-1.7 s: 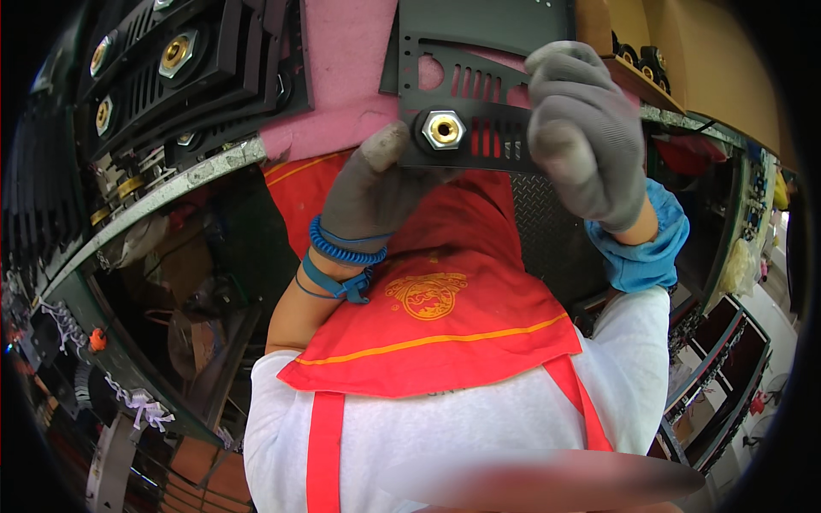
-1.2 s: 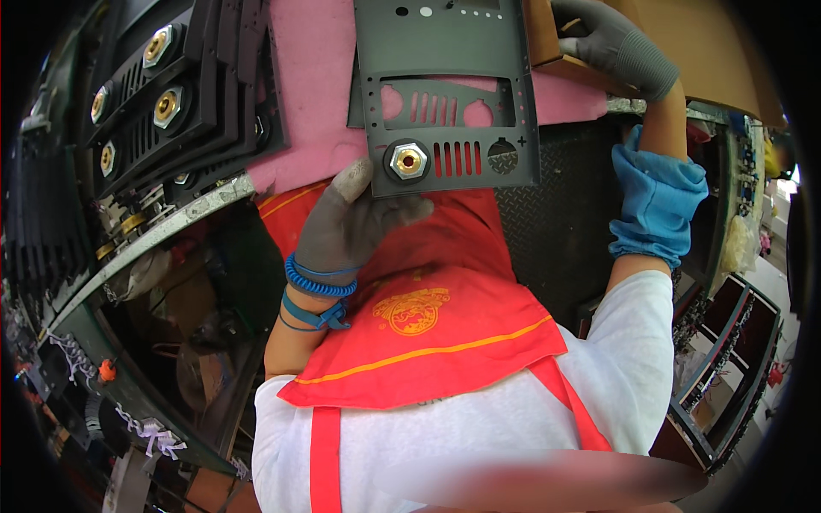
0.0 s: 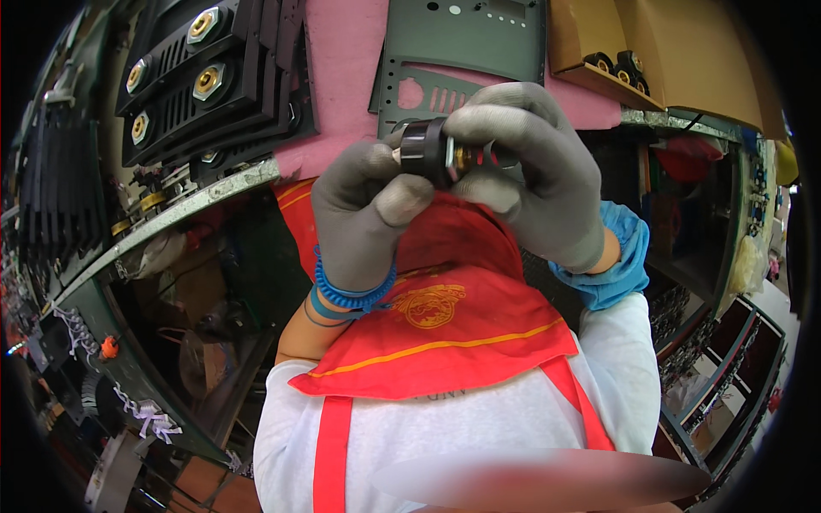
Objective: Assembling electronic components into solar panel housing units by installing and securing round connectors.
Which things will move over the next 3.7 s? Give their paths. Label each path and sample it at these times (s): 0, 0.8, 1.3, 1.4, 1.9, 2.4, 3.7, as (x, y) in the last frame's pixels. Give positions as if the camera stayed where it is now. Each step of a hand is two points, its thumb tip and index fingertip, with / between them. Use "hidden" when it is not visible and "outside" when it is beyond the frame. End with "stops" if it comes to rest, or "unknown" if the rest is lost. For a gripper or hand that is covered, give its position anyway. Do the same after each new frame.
black slotted metal panel: (462, 62) (462, 62) (464, 67) (460, 67) (457, 75) (462, 79) (462, 60)
black and brass round connector: (421, 149) (436, 182) (478, 187) (496, 160) (483, 169) (492, 163) (513, 166)
black collar with silver hex nut: (449, 151) (456, 184) (493, 75) (481, 73) (469, 99) (496, 159) (507, 169)
left hand: (422, 191)/(403, 161) (404, 184)/(441, 159) (453, 182)/(479, 176) (454, 169)/(484, 161) (449, 172)/(481, 159) (456, 168)/(485, 161) (477, 142)/(501, 143)
right hand: (459, 189)/(456, 126) (467, 233)/(470, 185) (505, 105)/(512, 82) (494, 99)/(496, 81) (485, 126)/(488, 107) (515, 182)/(510, 153) (514, 180)/(510, 149)

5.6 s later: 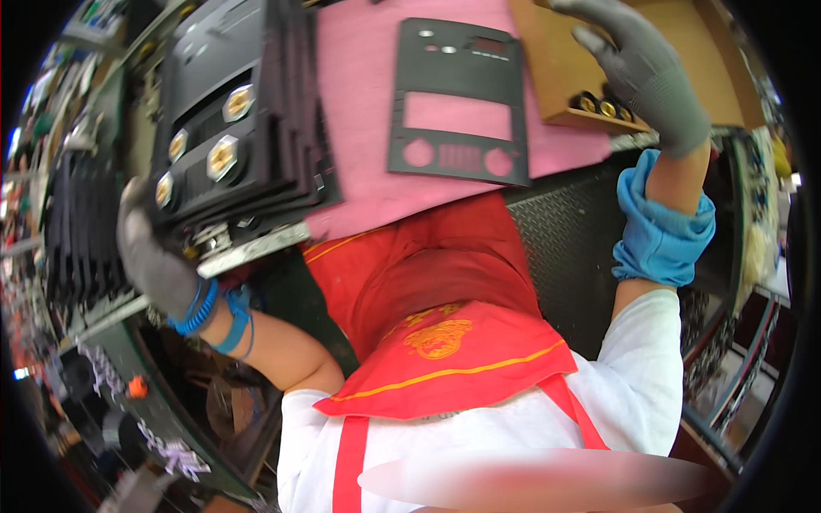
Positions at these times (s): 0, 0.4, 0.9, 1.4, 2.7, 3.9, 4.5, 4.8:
black slotted metal panel: (458, 100) (458, 102) (457, 129) (451, 129) (451, 129) (451, 129) (449, 127) (461, 151)
black and brass round connector: hidden (576, 101) (578, 54) (446, 174) hidden (427, 236) (429, 240) (437, 222)
black collar with silver hex nut: hidden hidden hidden (464, 162) hidden (442, 237) (466, 156) (473, 205)
left hand: (128, 215)/(136, 179) (464, 189)/(470, 168) (471, 224)/(474, 205) (459, 208)/(422, 178) (412, 232)/(437, 211) (398, 229)/(441, 213) (403, 247)/(426, 234) (408, 227)/(443, 215)
right hand: (587, 40)/(581, 8) (590, 94)/(586, 76) (573, 53)/(558, 39) (483, 174)/(446, 126) (459, 296)/(436, 293) (449, 271)/(452, 237) (473, 177)/(475, 158) (485, 222)/(486, 202)

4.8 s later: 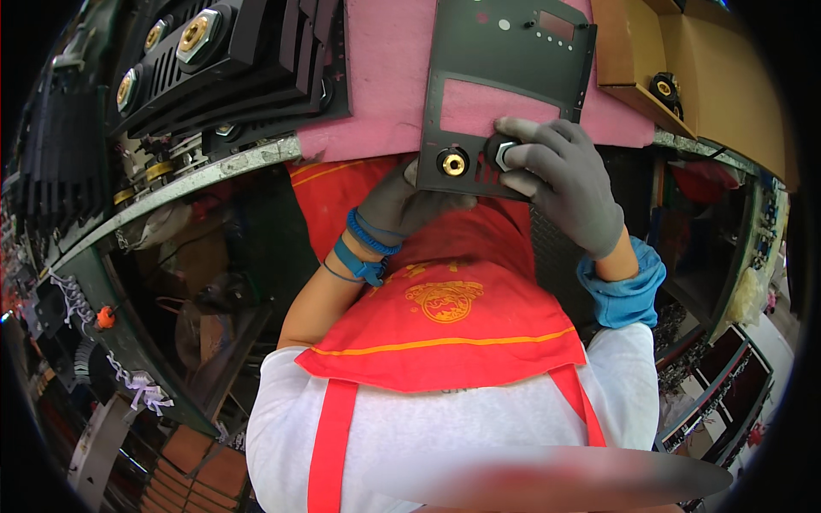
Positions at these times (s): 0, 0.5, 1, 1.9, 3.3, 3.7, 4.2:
black and brass round connector: (453, 163) (461, 166) (456, 157) (476, 151) hidden hidden hidden
black collar with silver hex nut: (503, 153) (484, 159) (455, 158) (471, 152) hidden hidden hidden
black and brass round connector: hidden hidden hidden hidden (536, 156) (490, 146) (509, 188)
black collar with silver hex nut: hidden hidden hidden hidden (556, 157) (516, 149) (530, 198)
left hand: (418, 162)/(460, 155) (397, 141)/(463, 143) (416, 154)/(467, 148) (417, 143)/(472, 144) (504, 181)/(511, 135) (482, 185)/(472, 148) (468, 181)/(514, 149)
right hand: (512, 175)/(519, 153) (499, 192)/(498, 160) (478, 185)/(469, 153) (500, 160)/(501, 144) (538, 186)/(532, 103) (522, 175)/(522, 126) (550, 201)/(548, 171)

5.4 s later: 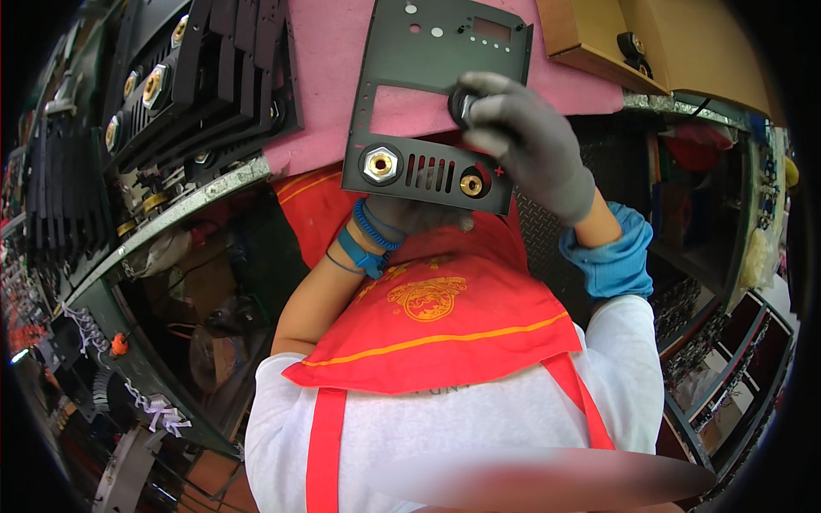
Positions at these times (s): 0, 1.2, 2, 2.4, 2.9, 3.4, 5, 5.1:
black slotted metal panel: (436, 92) (437, 80) (442, 77) (433, 71) outside (150, 35) hidden hidden
black and brass round connector: (380, 164) (383, 148) (391, 149) (388, 145) outside (99, 123) hidden hidden
black collar with silver hex nut: (380, 164) (384, 149) (391, 151) (388, 146) (258, 4) (100, 125) hidden hidden
black and brass round connector: (472, 185) (481, 160) (496, 161) (486, 158) (358, 104) (137, 70) hidden hidden
black collar with silver hex nut: (466, 105) (477, 160) (495, 162) (484, 160) (356, 107) (137, 75) hidden hidden
left hand: (419, 159)/(469, 161) (438, 148)/(474, 151) (474, 175)/(473, 150) (458, 163)/(481, 152) (387, 245)/(398, 198) (125, 222)/(132, 200) (185, 94)/(186, 96) (181, 92)/(182, 94)
right hand: (468, 149)/(472, 127) (495, 182)/(486, 156) (513, 195)/(530, 156) (498, 195)/(484, 138) (417, 129)/(302, 12) (143, 132)/(114, 77) unknown

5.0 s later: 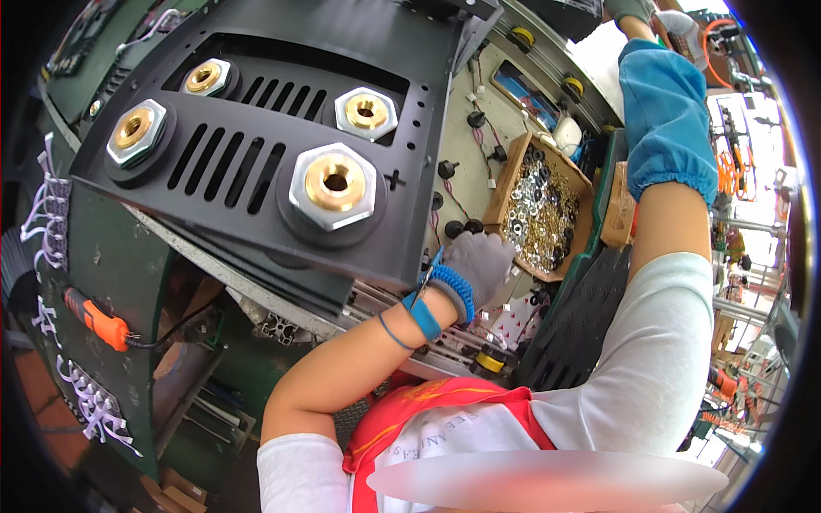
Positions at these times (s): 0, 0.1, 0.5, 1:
black slotted metal panel: (564, 15) (597, 42) (729, 272) (624, 374)
left hand: (500, 264)/(493, 257) (501, 259)/(492, 251) (491, 236)/(482, 225) (425, 167)/(424, 158)
right hand: outside outside (739, 316)/(743, 308) (600, 409)/(607, 411)

